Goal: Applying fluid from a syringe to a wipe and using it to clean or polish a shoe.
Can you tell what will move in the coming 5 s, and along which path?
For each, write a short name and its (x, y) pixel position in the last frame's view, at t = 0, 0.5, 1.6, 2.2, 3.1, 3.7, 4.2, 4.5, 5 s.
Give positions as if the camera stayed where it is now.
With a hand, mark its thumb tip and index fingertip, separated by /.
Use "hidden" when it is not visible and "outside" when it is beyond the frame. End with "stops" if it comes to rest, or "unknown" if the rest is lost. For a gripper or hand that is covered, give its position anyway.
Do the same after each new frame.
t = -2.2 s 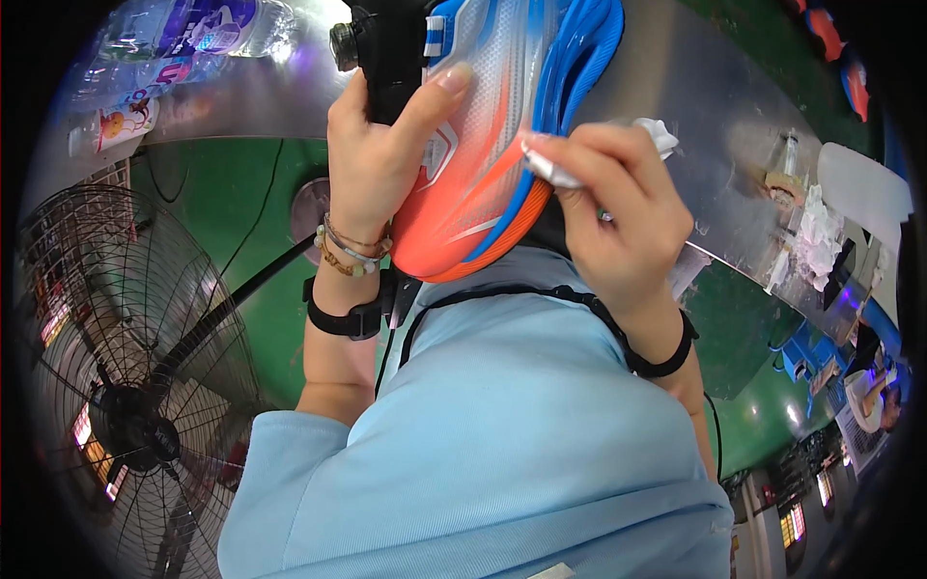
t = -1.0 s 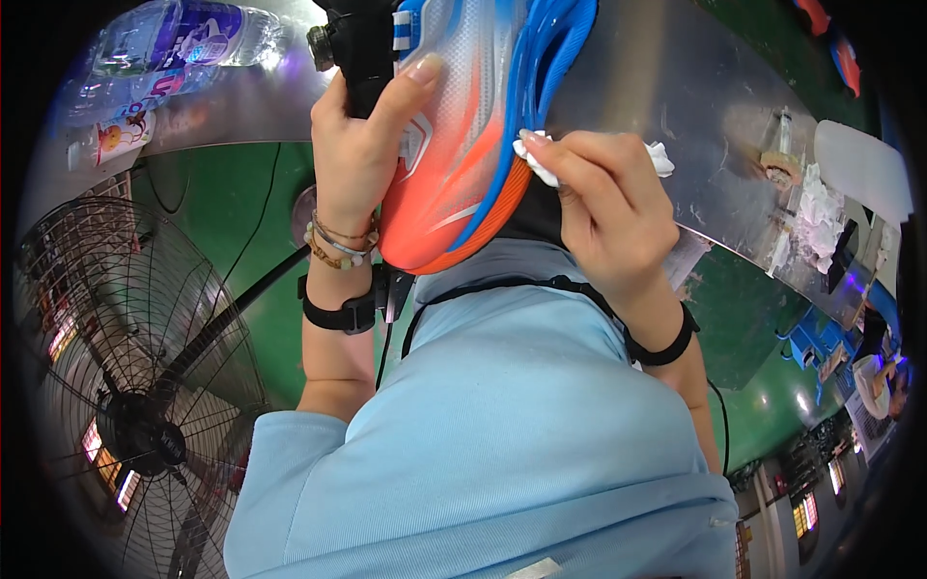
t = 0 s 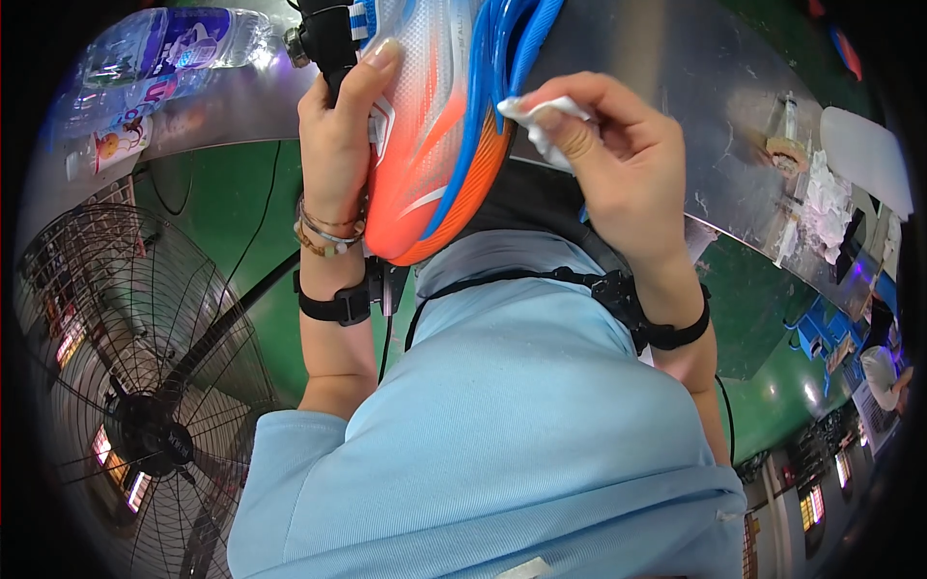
blue and orange sneaker: (432, 101) (429, 105) (427, 57) (422, 53) (421, 57) (428, 55) (425, 56) (427, 52) (416, 60)
white wipe: (547, 122) (533, 109) (592, 32) (550, 81) (622, 56) (613, 81) (603, 62) (617, 63) (554, 75)
left hand: (375, 57)/(394, 58) (366, 60)/(391, 57) (361, 59)/(393, 64) (361, 57)/(390, 63) (354, 59)/(392, 64) (363, 59)/(392, 69) (374, 57)/(396, 67) (382, 53)/(403, 68) (379, 51)/(405, 64)
right hand: (542, 115)/(529, 99) (543, 104)/(515, 95) (531, 62)/(526, 24) (536, 76)/(534, 44) (522, 69)/(496, 42) (529, 97)/(503, 61) (547, 90)/(522, 44) (543, 83)/(515, 44) (556, 73)/(515, 28)

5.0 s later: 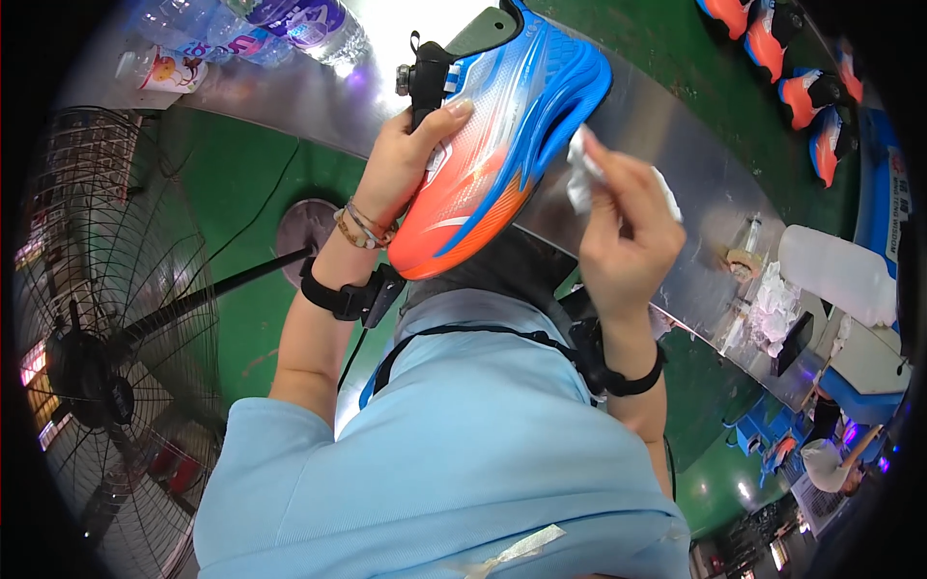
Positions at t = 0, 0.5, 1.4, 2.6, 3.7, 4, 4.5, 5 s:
blue and orange sneaker: (495, 130) (497, 133) (477, 67) (471, 63) (500, 64) stops
white wipe: (591, 177) (545, 203) (693, 306) hidden (728, 312) (660, 309) (656, 297) (686, 281)
small needle with yellow hub: hidden hidden hidden hidden (690, 278) (679, 271) (659, 259) (639, 249)
left hand: (461, 107)/(469, 125) (469, 104)/(476, 119) (487, 71)/(426, 36) (476, 65)/(409, 30) (667, 274)/(709, 247) (656, 280)/(684, 276) (654, 270)/(669, 257) (624, 234)/(631, 217)
right hand: (591, 174)/(580, 137) (545, 218)/(530, 192) (704, 313)/(723, 306) (747, 258)/(749, 256) (682, 290)/(694, 279) (655, 286)/(662, 268) (656, 280)/(651, 259) (672, 282)/(684, 260)

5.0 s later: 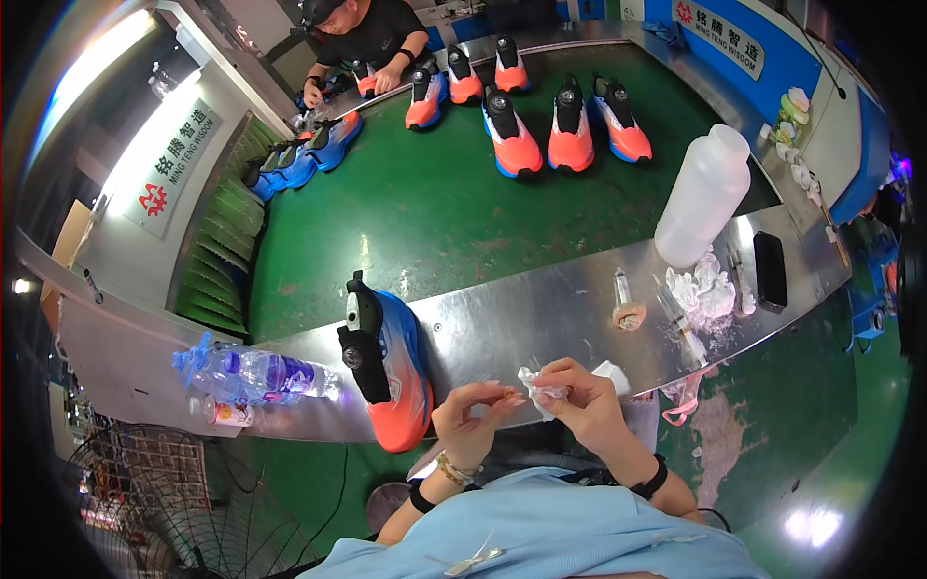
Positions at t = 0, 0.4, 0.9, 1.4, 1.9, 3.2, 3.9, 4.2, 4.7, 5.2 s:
white wipe: (550, 389) (560, 394) (575, 387) (573, 390) (567, 390) (539, 333) (554, 350) (574, 346) (572, 342) (576, 333)
large clear syringe: (685, 330) (685, 330) (685, 330) (685, 330) (685, 330) (705, 330) (642, 350) (622, 362) (613, 357) (618, 348)
small needle with yellow hub: (519, 397) (516, 388) (522, 386) (530, 381) (529, 374) (496, 364) (516, 378) (523, 383) (521, 382) (529, 376)
left hand: (505, 397)/(492, 388) (521, 400)/(512, 378) (520, 396)/(518, 373) (529, 386)/(528, 370) (528, 382)/(525, 369) (500, 374)/(486, 364) (518, 385)/(506, 374) (523, 391)/(517, 378) (518, 394)/(513, 381) (524, 390)/(522, 375)
right hand: (542, 398)/(534, 382) (543, 398)/(537, 383) (547, 401)/(532, 385) (541, 420)/(541, 374) (561, 429)/(555, 368) (697, 323)/(691, 316) (651, 346)/(644, 337) (614, 361)/(611, 353) (593, 359)/(599, 346) (605, 348)/(606, 341)

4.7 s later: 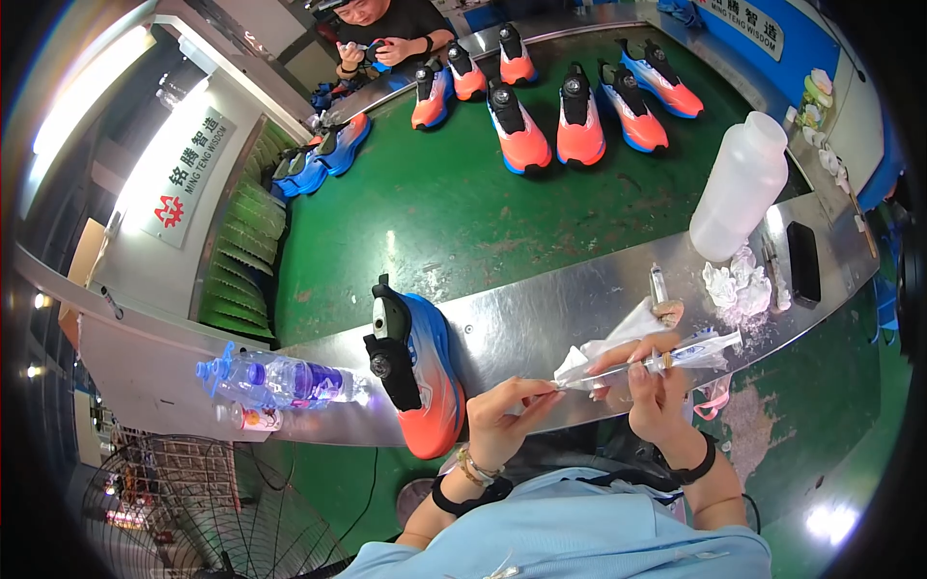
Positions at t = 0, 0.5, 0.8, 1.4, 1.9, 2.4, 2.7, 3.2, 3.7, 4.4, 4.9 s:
white wipe: (608, 345) (612, 335) (614, 336) (639, 315) (594, 365) (616, 348) (605, 345) (613, 351) (598, 362) (620, 356) (604, 401)
large clear syringe: (652, 365) (656, 339) (658, 326) (659, 327) (648, 330) (655, 335) (683, 357) (645, 371) (634, 354) (664, 366) (659, 395)
small needle with yellow hub: (556, 386) (564, 380) (565, 377) (572, 379) (571, 380) (589, 363) (576, 362) (581, 371) (582, 377) (591, 385) (590, 406)
left hand: (552, 399)/(547, 386) (559, 394)/(557, 380) (561, 388)/(560, 378) (570, 392)/(568, 384) (567, 395)/(565, 383) (576, 372)/(582, 351) (572, 374)/(574, 359) (575, 384)/(575, 366) (573, 387)/(568, 371) (585, 398)/(584, 369) (583, 407)/(578, 389)
right hand: (631, 366)/(638, 352) (643, 354)/(644, 346) (643, 347)/(643, 339) (635, 346)/(638, 339) (625, 346)/(628, 339) (656, 337)/(661, 328) (698, 342)/(699, 333) (669, 347)/(674, 337) (663, 329)/(662, 314) (715, 334)/(698, 323) (717, 365)/(696, 358)

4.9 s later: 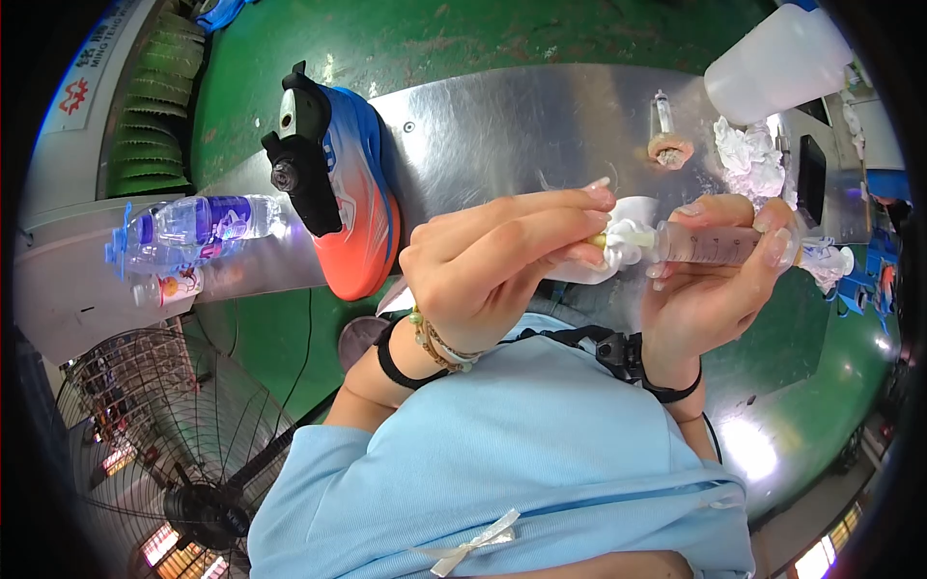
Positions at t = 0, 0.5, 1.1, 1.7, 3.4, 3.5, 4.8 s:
white wipe: (623, 234) (609, 261) (626, 282) (603, 287) (610, 276) (620, 264) (629, 186)
large clear syringe: (739, 248) (732, 268) (745, 336) (746, 346) (732, 279) (732, 279) (684, 247)
small needle with yellow hub: (600, 239) (589, 267) (597, 276) (575, 247) (576, 245) (576, 245) (558, 233)
left hand: (585, 238)/(585, 207) (570, 273)/(583, 243) (567, 286)/(576, 256) (564, 246)/(569, 223) (561, 246)/(571, 236) (562, 246)/(570, 236) (547, 240)/(553, 220)
right hand: (784, 234)/(746, 212) (782, 253)/(740, 221) (766, 289)/(746, 265) (715, 309)/(747, 300) (690, 253)/(715, 246) (688, 253)/(712, 245) (580, 245)/(586, 220)

